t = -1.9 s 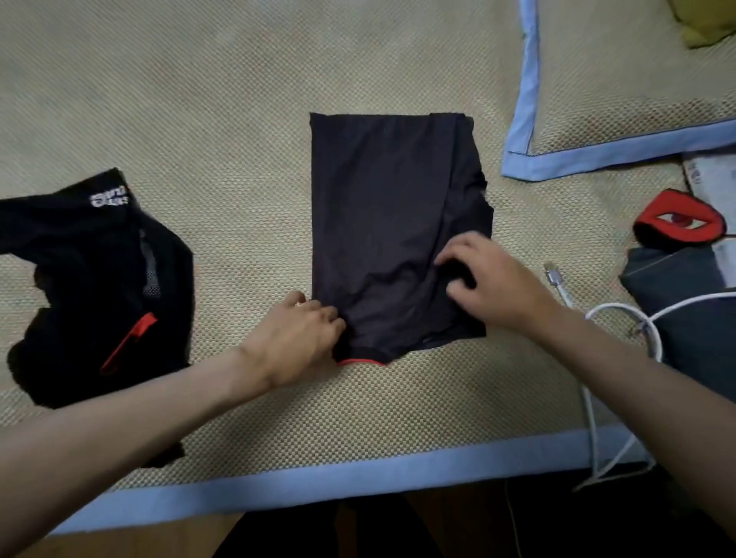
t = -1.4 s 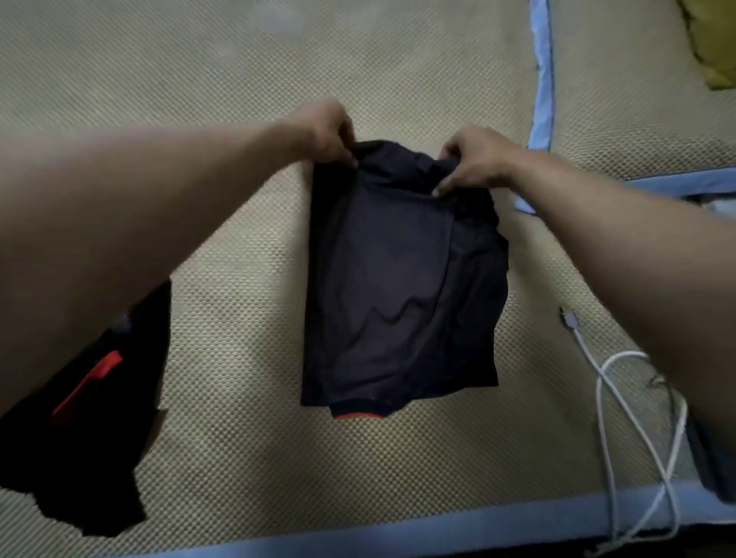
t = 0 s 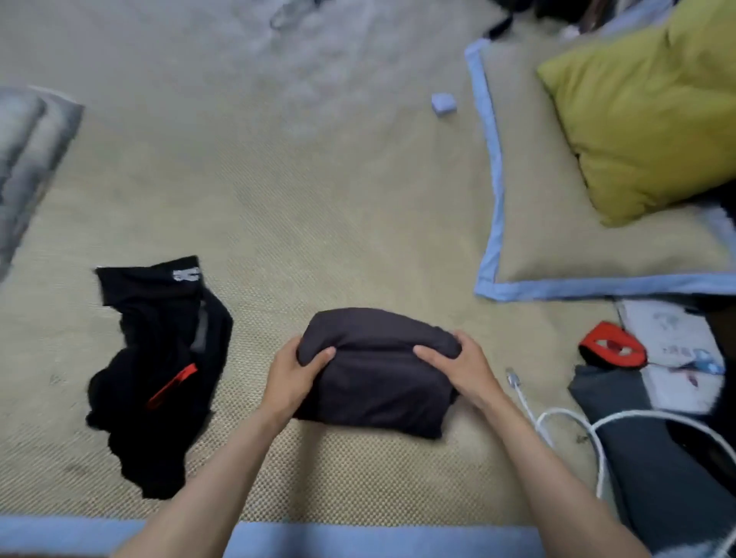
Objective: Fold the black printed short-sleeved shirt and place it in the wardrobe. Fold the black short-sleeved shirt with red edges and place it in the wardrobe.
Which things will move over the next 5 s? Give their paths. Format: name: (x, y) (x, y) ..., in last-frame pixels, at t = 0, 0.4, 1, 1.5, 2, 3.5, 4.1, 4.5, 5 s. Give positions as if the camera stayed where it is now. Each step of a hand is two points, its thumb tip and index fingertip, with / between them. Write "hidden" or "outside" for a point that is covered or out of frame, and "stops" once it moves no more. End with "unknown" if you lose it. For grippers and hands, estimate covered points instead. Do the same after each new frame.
dark gray-black printed T-shirt: (377, 370) outside hidden hidden hidden hidden hidden hidden hidden
black T-shirt with red collar and red star: (159, 368) (159, 368) (159, 368) (159, 368) (159, 368) (159, 368) (159, 368) (159, 368) (52, 362)
left hand: (335, 351)/(327, 344) outside unknown
right hand: (414, 354)/(434, 349) outside unknown

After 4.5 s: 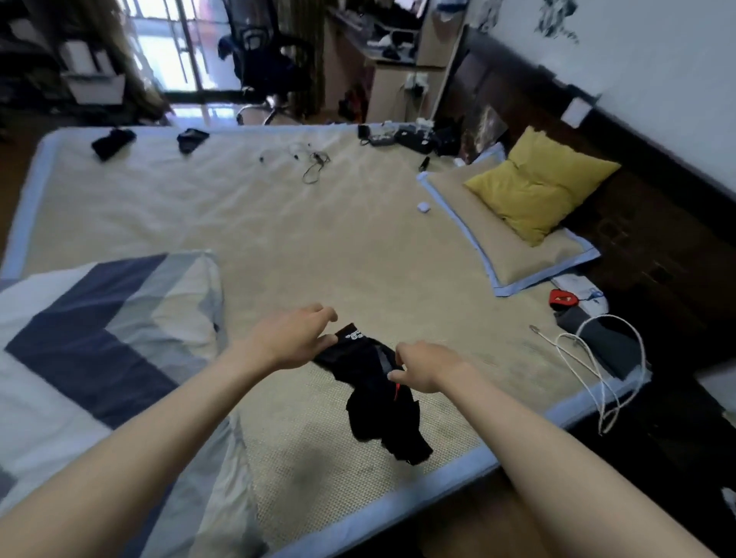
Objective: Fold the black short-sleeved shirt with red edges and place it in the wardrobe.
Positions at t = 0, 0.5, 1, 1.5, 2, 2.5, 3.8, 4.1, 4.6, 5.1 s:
black T-shirt with red collar and red star: (377, 394) (376, 380) (380, 376) (393, 314) (404, 283) (468, 289) (461, 277) (453, 266) (441, 265) (490, 246)
left hand: (336, 334)/(332, 317) (373, 430)/(358, 414) (370, 395)/(371, 395) (354, 299)/(336, 303) (276, 237)/(271, 236) (450, 238)/(451, 195) (452, 191)/(451, 167) (427, 116)/(427, 140) (378, 92)/(370, 114) (458, 118)/(427, 146)
right hand: (393, 374)/(406, 366) (407, 417)/(414, 400) (391, 412)/(396, 402) (412, 263)/(431, 270) (466, 240)/(498, 236) (459, 177)/(450, 205) (424, 149)/(436, 170) (473, 209)/(474, 199) (510, 156)/(508, 162) (548, 133)/(536, 148)

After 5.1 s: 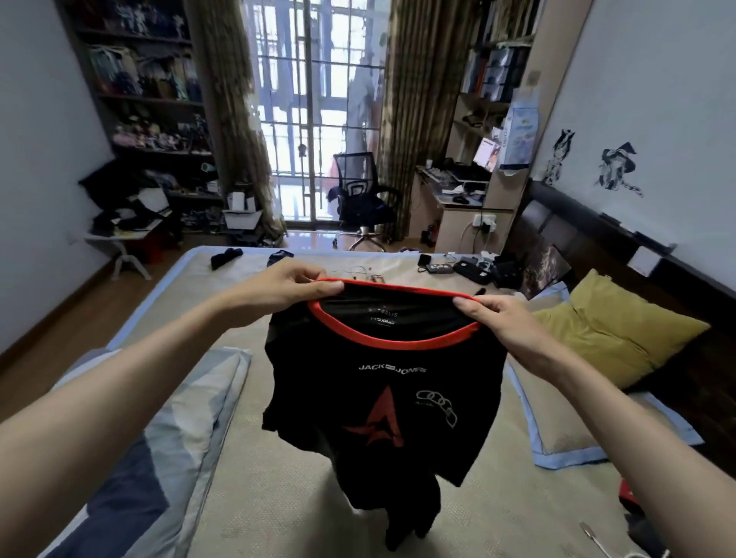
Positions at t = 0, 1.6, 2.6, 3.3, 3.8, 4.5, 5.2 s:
black T-shirt with red collar and red star: (385, 408) outside (396, 508) (389, 492) (391, 499) (387, 511) (388, 522)
left hand: (343, 286)/(317, 305) (439, 456)/(434, 438) (352, 422)/(346, 431) (318, 452)/(322, 450) (311, 456)/(309, 464) (285, 463)/(280, 464) (272, 466)/(266, 472)
right hand: (455, 303)/(446, 315) (628, 491)/(619, 514) (404, 420)/(411, 431) (407, 418)/(419, 419) (423, 427)/(431, 426) (456, 453)/(465, 453) (475, 460)/(480, 463)

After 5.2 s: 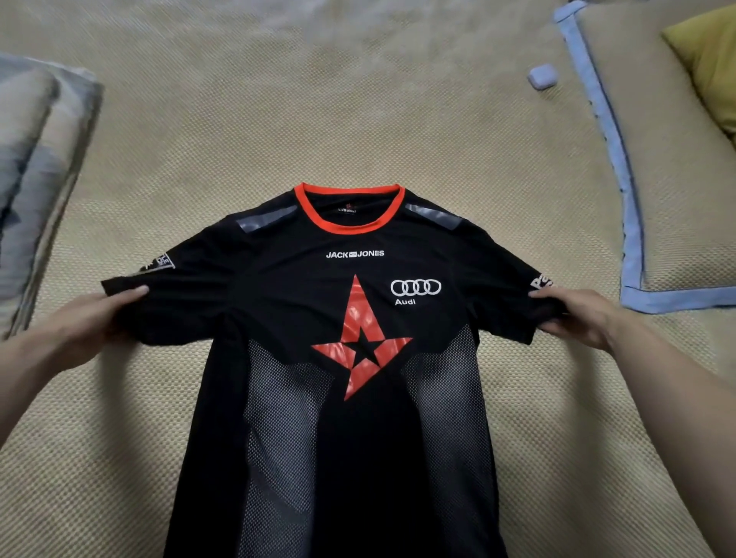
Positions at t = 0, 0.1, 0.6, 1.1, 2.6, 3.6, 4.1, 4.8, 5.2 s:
black T-shirt with red collar and red star: (354, 385) (350, 388) (348, 400) (345, 422) (352, 380) (348, 410) (437, 482) (427, 393) (428, 382)
left hand: (143, 291)/(145, 296) (134, 287)/(134, 291) (166, 346)/(159, 348) outside (427, 284)/(421, 250) (172, 271)/(156, 280) (566, 269)/(558, 287) (423, 251)/(432, 235) (448, 264)/(439, 255)
right hand: (526, 300)/(530, 302) (534, 299)/(536, 299) (533, 329)/(548, 339) outside (528, 310)/(532, 324) (527, 371)/(565, 340) (482, 336)/(507, 309) (571, 376)/(560, 378) (564, 377)/(552, 375)

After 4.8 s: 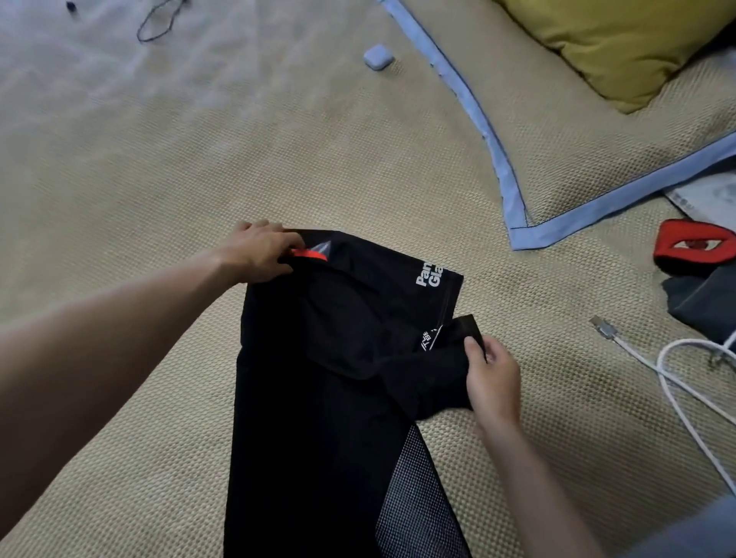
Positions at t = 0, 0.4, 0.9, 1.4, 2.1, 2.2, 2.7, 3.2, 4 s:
black T-shirt with red collar and red star: (333, 408) (331, 400) (325, 392) (320, 396) (324, 460) (321, 470) (319, 484) (344, 503) (360, 451)
left hand: (293, 263)/(300, 244) (320, 268)/(313, 262) (247, 212)/(252, 219) (251, 211)/(243, 207) (316, 556)/(280, 509) outside outside outside (398, 487)/(409, 470)
right hand: (471, 338)/(460, 344) (466, 341)/(456, 343) (457, 279)/(450, 274) (428, 268)/(451, 264) (410, 462)/(421, 455) (409, 518)/(420, 515) outside outside outside

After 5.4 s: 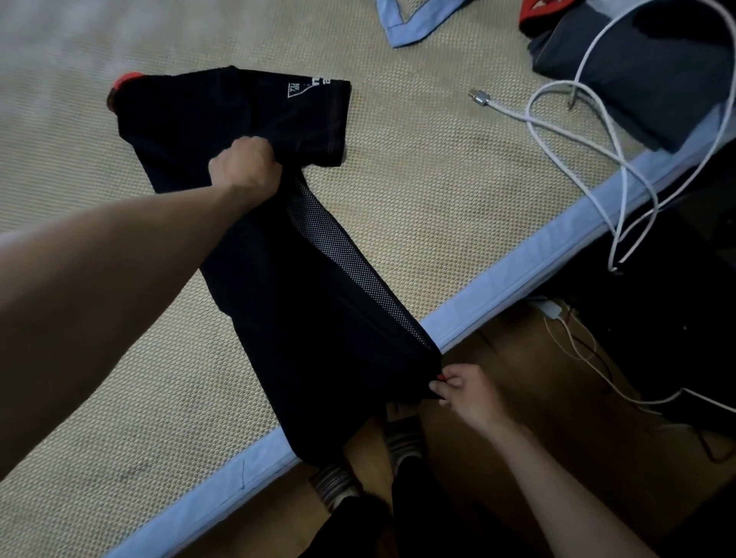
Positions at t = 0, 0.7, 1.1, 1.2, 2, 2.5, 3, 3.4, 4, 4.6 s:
black T-shirt with red collar and red star: (293, 253) (298, 260) (294, 263) (294, 263) (265, 215) (263, 212) (278, 223) (233, 207) (157, 109) (225, 193)
left hand: (272, 163)/(266, 162) (288, 179)/(276, 142) (264, 221)/(241, 192) (219, 188)/(193, 164) (121, 83)/(119, 82) (121, 68)/(107, 56) (275, 121)/(257, 97) (118, 145)/(120, 151) outside (157, 252)/(177, 216)
right hand: (432, 386)/(433, 392) (446, 391)/(451, 382) (407, 235)/(405, 249) (374, 196)/(374, 210) (338, 82)/(346, 82) (297, 85)/(303, 79) (302, 82)/(304, 73) (183, 75)/(219, 97) outside (270, 153)/(251, 128)

